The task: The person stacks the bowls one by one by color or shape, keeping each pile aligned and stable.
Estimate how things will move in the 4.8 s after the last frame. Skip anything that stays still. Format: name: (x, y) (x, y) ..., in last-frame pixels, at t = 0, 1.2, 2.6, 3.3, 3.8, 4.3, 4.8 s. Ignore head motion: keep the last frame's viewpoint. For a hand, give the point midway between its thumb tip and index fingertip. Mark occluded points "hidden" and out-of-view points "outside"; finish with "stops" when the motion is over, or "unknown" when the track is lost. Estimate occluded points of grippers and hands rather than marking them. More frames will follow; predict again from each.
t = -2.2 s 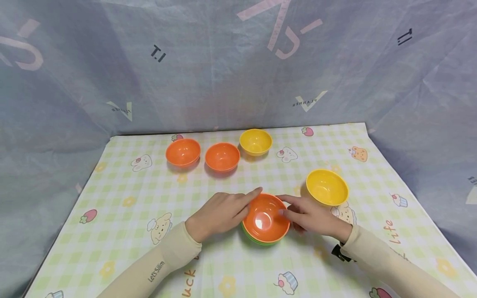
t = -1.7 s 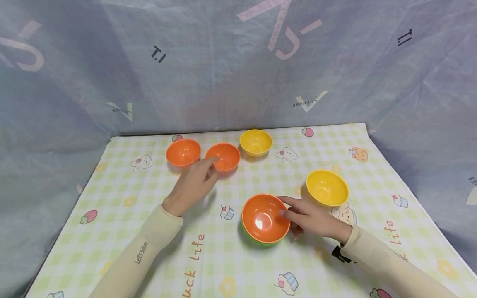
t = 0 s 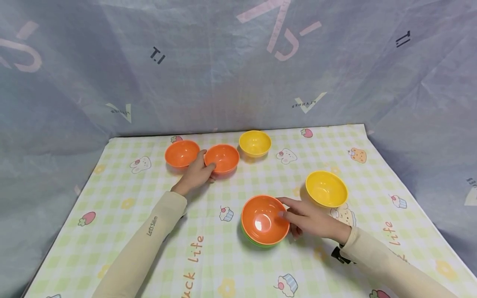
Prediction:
orange plastic bowl: (221, 159) (222, 164) (231, 170) (246, 183) (257, 197) (266, 206) (267, 209)
left hand: (211, 157) (210, 159) (218, 161) (232, 170) (244, 180) (254, 188) (256, 191)

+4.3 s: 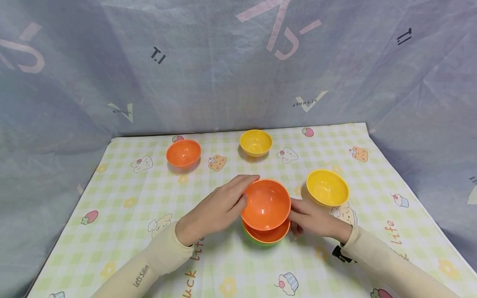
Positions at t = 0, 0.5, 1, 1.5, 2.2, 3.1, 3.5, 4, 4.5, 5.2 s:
orange plastic bowl: (265, 204) (266, 207) (265, 211) (265, 212) stops
left hand: (254, 186) (256, 190) (257, 193) stops

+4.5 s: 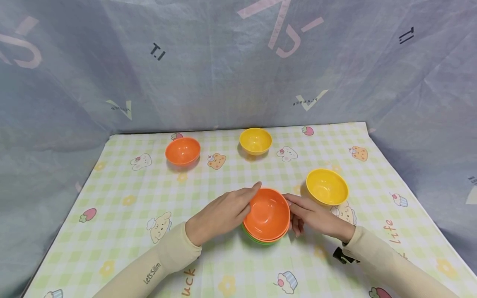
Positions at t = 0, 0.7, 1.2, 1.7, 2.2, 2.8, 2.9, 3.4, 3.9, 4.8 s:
left hand: (257, 195) (258, 195) (257, 195) (256, 196) (256, 196) (257, 196) (256, 196) (253, 199) (217, 169) (168, 149)

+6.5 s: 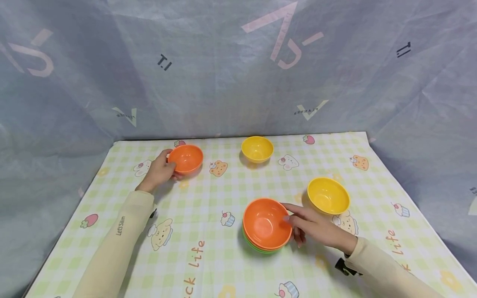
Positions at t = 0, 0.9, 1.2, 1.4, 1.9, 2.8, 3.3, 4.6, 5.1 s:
orange plastic bowl: (186, 159) (187, 160) (189, 160) (191, 160) (195, 160) (208, 162) (218, 165) (244, 181) (255, 192)
left hand: (173, 156) (174, 155) (176, 155) (178, 155) (182, 154) (194, 155) (203, 156) (231, 168) (243, 176)

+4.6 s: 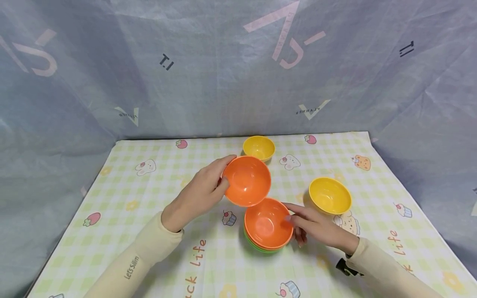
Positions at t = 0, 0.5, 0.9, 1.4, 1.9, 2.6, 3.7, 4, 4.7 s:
orange plastic bowl: (246, 180) (256, 191) (261, 197) (266, 204) (269, 213) (270, 216) (270, 218) stops
left hand: (233, 167) (244, 175) (250, 180) (256, 186) (260, 195) (264, 199) stops

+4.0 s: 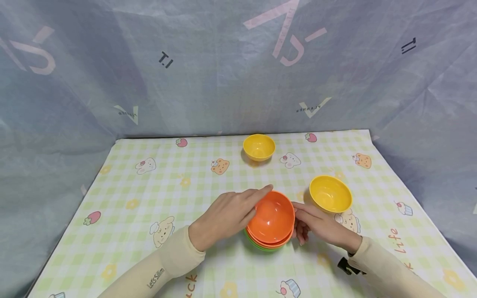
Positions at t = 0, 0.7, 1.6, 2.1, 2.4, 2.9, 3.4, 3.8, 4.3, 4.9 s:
left hand: (265, 197) (264, 198) (263, 205) (266, 221) stops
right hand: (288, 213) (287, 212) (286, 211) (286, 211) (286, 210) (292, 205) (329, 178) (346, 174) (342, 182) (340, 185)

